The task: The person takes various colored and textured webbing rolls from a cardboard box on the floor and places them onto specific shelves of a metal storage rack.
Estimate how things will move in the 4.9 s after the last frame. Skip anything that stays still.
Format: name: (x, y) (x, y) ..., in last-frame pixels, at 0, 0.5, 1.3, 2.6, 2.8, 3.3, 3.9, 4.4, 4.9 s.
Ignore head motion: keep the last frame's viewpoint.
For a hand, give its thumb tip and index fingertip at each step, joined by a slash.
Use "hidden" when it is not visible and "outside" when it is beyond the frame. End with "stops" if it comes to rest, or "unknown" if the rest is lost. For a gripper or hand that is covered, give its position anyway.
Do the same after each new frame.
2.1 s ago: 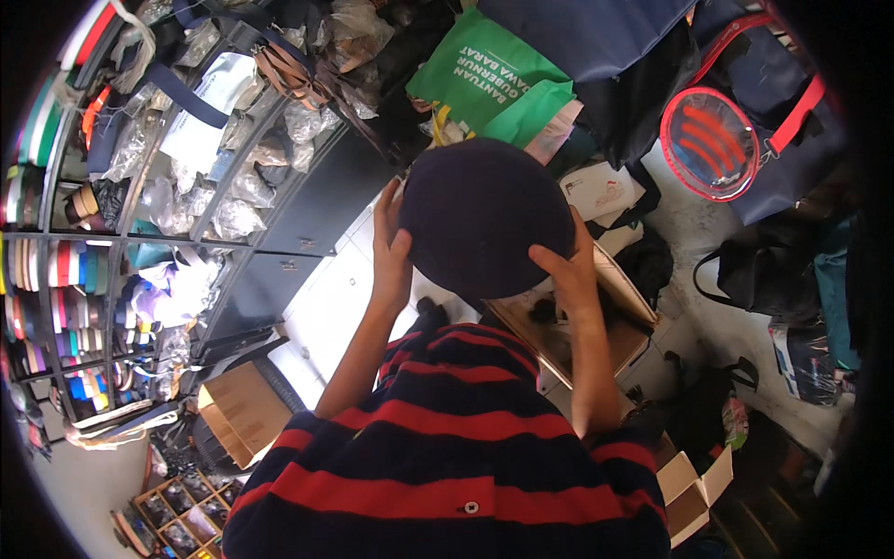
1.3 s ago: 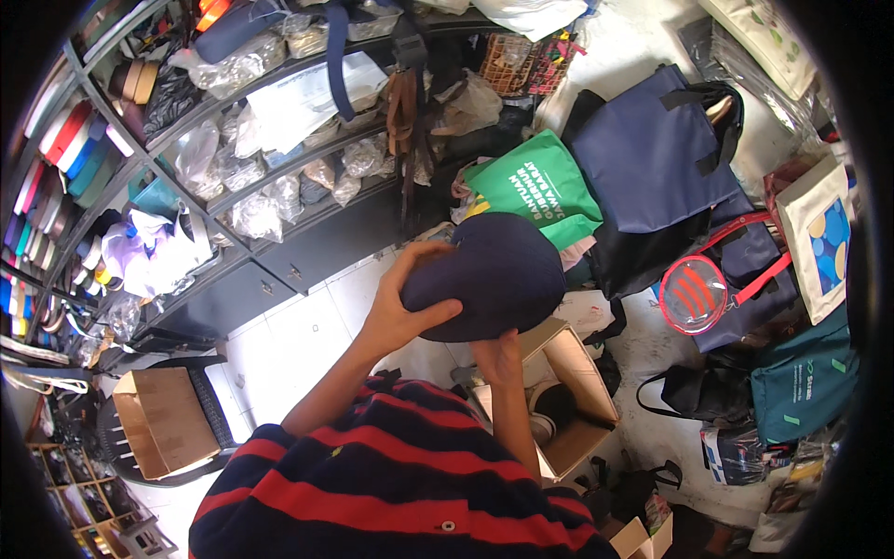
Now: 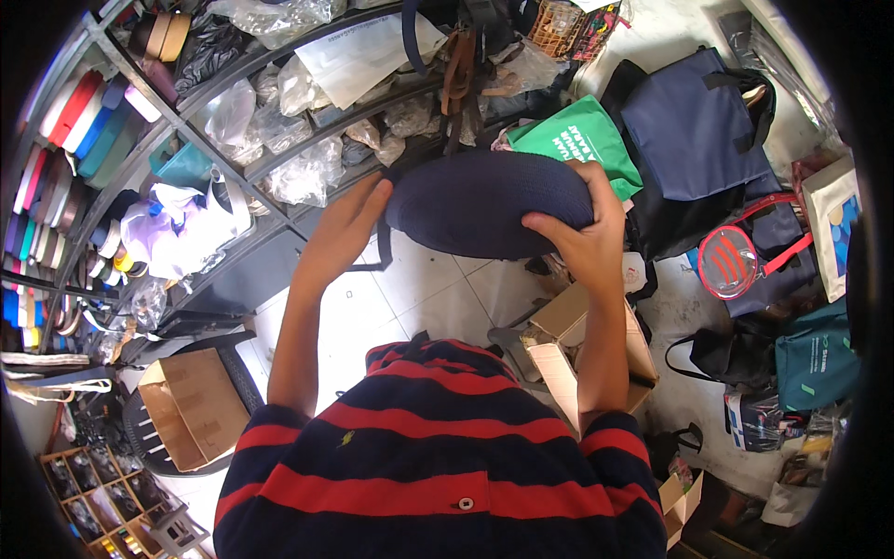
navy blue webbing roll: (489, 205) (463, 159) (476, 167) (524, 118) (561, 119) (645, 233) (705, 274) (693, 302) (687, 247)
left hand: (382, 184)/(385, 174) (419, 154)/(404, 123) (444, 122)/(436, 113) (419, 89)/(443, 85) (447, 95)/(462, 86) (636, 173)/(633, 159) (674, 230)/(673, 218) (690, 268)/(686, 251) (652, 238)/(646, 221)
right hand: (518, 218)/(552, 177) (510, 183)/(534, 138) (539, 171)/(543, 125) (582, 115)/(581, 95) (622, 149)/(617, 125) (660, 231)/(662, 197) (724, 300)/(720, 286) (712, 312)/(712, 292) (712, 275)/(706, 254)

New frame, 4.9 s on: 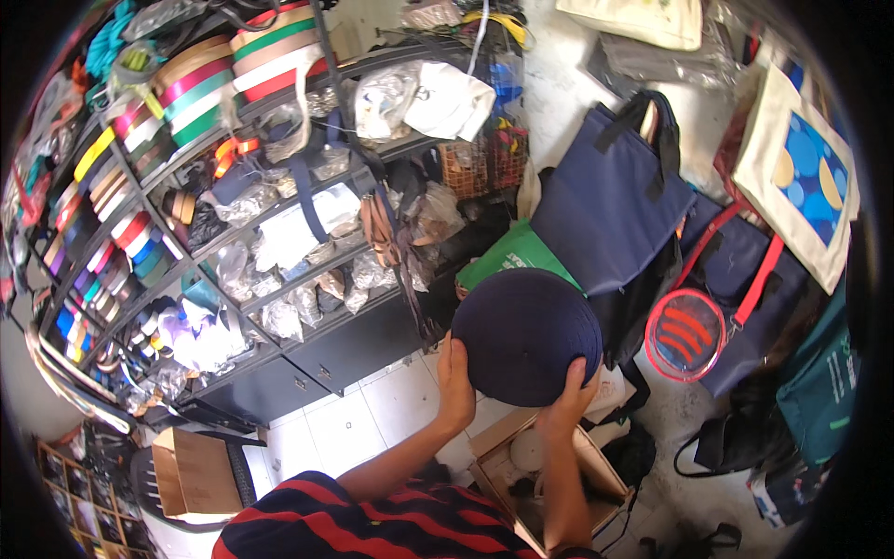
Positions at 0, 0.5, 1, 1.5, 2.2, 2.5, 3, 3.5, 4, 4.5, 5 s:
navy blue webbing roll: (525, 337) (386, 347) (229, 318) (179, 333) (126, 349) (84, 366) (54, 352) (57, 337) (62, 318) (59, 345) (61, 344)
left hand: (450, 337)/(469, 323) (320, 326)/(345, 323) (185, 354)/(193, 329) (151, 374)/(157, 362) (123, 374)/(112, 382) (83, 387)/(81, 388) (52, 370)/(54, 366) (51, 353)/(54, 349) (52, 333)/(56, 328) (52, 361)/(54, 359) (53, 359)/(55, 357)
right hand: (572, 359)/(580, 338) (409, 337)/(417, 310) (257, 311)/(274, 294) (203, 318)/(213, 312) (138, 332)/(144, 328) (113, 349)/(113, 350) (109, 377)/(110, 379) (65, 326)/(60, 314) (65, 323)/(62, 305) stops

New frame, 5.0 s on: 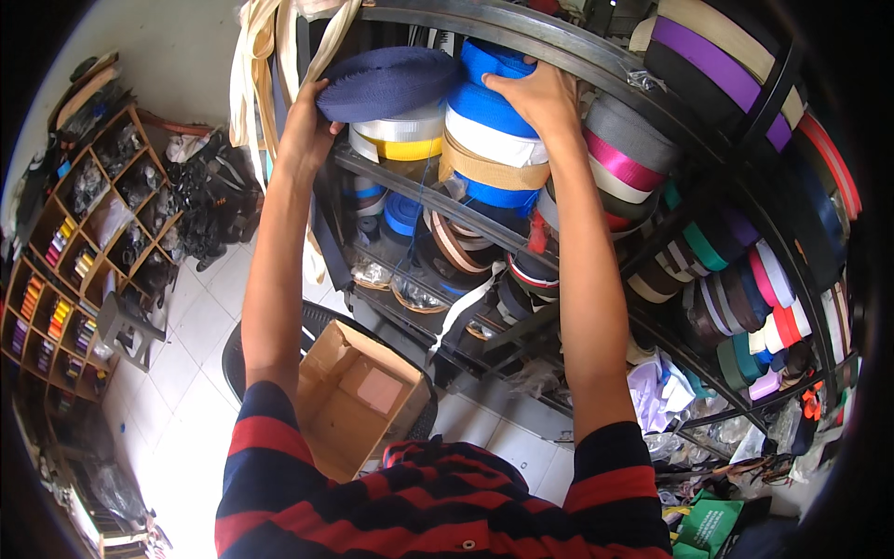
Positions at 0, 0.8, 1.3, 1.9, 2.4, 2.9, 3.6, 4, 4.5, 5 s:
navy blue webbing roll: (388, 82) (375, 107) (381, 64) (416, 68) (419, 66) (414, 68) (475, 82) (492, 88) (502, 97) (502, 97)
bright blue webbing roll: (499, 67) (509, 78) (517, 71) (496, 66) (495, 65) (486, 64) (495, 63) (507, 63) (516, 69) (521, 71)
left hand: (322, 77)/(334, 82) (316, 101)/(330, 109) (319, 56)/(331, 59) (358, 49)/(368, 53) (370, 43)/(378, 48) (370, 45)/(379, 52) (411, 39)/(434, 47) (441, 33)/(456, 42) (426, 31)/(439, 43) (436, 151)/(430, 127)
right hand: (486, 73)/(526, 39) (477, 71)/(496, 25) (487, 59)/(505, 27) (476, 59)/(494, 32) (476, 47)/(485, 20) (481, 67)/(495, 54) (491, 54)/(506, 45) (494, 53)/(523, 46) (531, 75)/(577, 58) (508, 325)/(525, 294)

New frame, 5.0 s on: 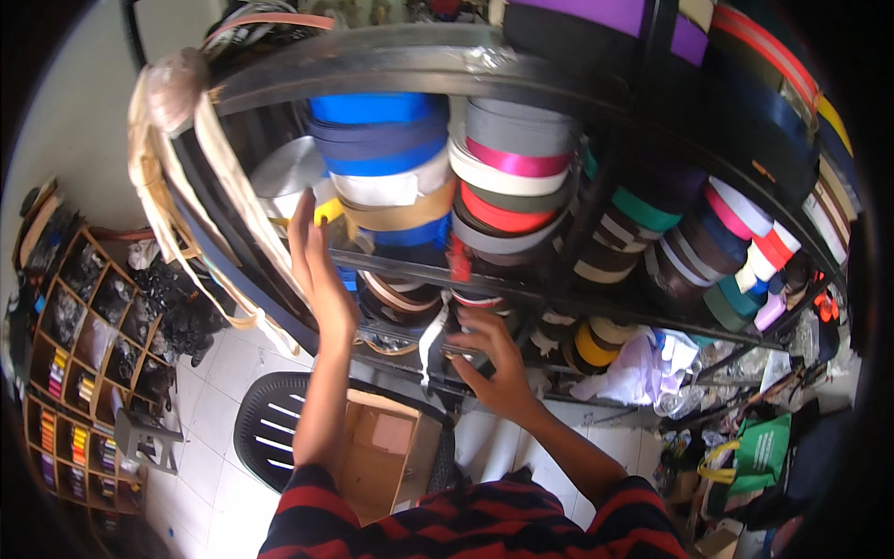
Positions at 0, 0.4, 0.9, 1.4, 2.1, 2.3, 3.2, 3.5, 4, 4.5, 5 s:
white webbing roll: hidden hidden hidden outside outside outside outside outside outside hidden (737, 556)
left hand: (316, 225)/(314, 195) (535, 427)/(541, 421) (664, 517)/(655, 524) outside (718, 547)/(716, 548) (704, 557)/(711, 549) outside/(704, 548) outside/(704, 547) outside/(731, 551) (747, 550)/(752, 540) (727, 539)/(723, 534)
right hand: (460, 361)/(466, 326) (559, 458)/(569, 443) (645, 555)/(651, 551) outside outside outside (675, 558)/outside outside outside outside/(746, 555) (728, 556)/(726, 550)

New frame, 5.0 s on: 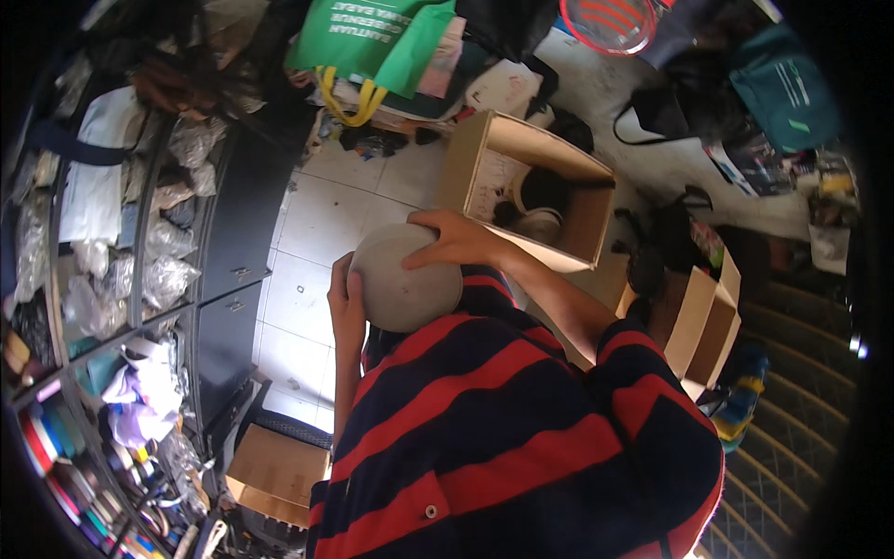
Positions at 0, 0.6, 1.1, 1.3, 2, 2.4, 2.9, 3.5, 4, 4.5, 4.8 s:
white webbing roll: (405, 277) (514, 183) (481, 172) stops
black webbing roll: (545, 190) (545, 190) (545, 190) (545, 190) (543, 195) (548, 187) (590, 175) (445, 157) (332, 211) (286, 171) (259, 239)
left hand: (357, 270)/(357, 252) (511, 177)/(489, 154) (485, 181)/(477, 168) (480, 178)/(471, 166) (499, 179)/(500, 156) (513, 183)/(512, 165) (578, 196)/(567, 173) (385, 135)/(363, 107) (286, 202)/(236, 119) (148, 201)/(187, 168) (185, 224)/(185, 152)
right hand: (412, 266)/(412, 239) (540, 207)/(541, 200) (543, 200)/(559, 190) (542, 209)/(560, 195) (539, 204)/(554, 205) (540, 198)/(555, 197) (573, 198)/(581, 175) (494, 201)/(497, 162) (385, 228)/(400, 155) (353, 210)/(377, 135) (313, 225)/(333, 148)

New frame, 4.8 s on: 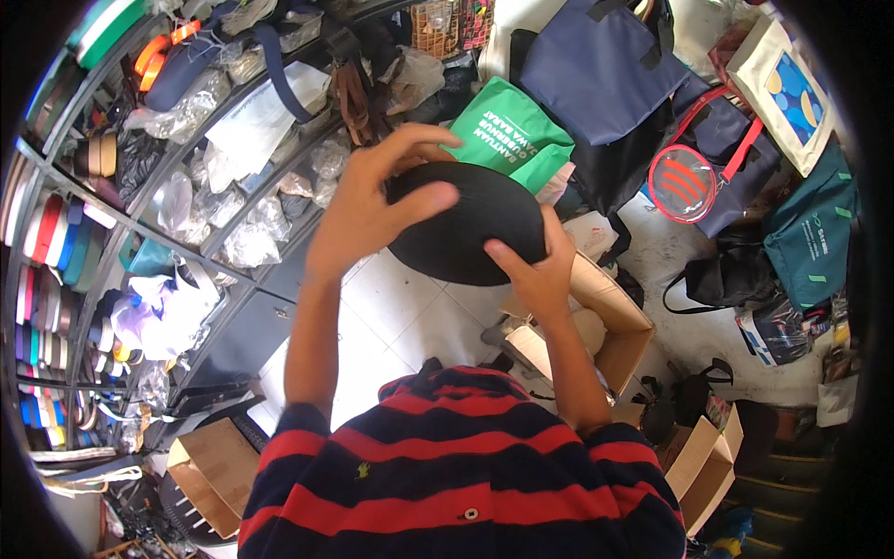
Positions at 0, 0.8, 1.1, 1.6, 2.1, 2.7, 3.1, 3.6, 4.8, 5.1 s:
black webbing roll: (465, 224) (477, 273) (513, 243) (544, 276) (550, 269) (600, 261) (577, 212) (410, 291) (115, 417) (115, 448)
left hand: (448, 182)/(447, 150) (474, 250)/(467, 209) (468, 203)/(465, 185) (529, 229)/(529, 207) (529, 217)/(518, 206) (599, 235)/(591, 221) (565, 188)/(548, 166) (423, 285)/(396, 251) (111, 447)/(113, 445) (103, 460)/(107, 461)
right hand: (485, 240)/(510, 206) (479, 291)/(511, 263) (529, 275)/(565, 257) (555, 285)/(580, 273) (563, 290)/(587, 288) (595, 286)/(602, 262) (583, 237)/(587, 223) (445, 291)/(446, 236) (112, 383)/(116, 368) (105, 423)/(101, 410)

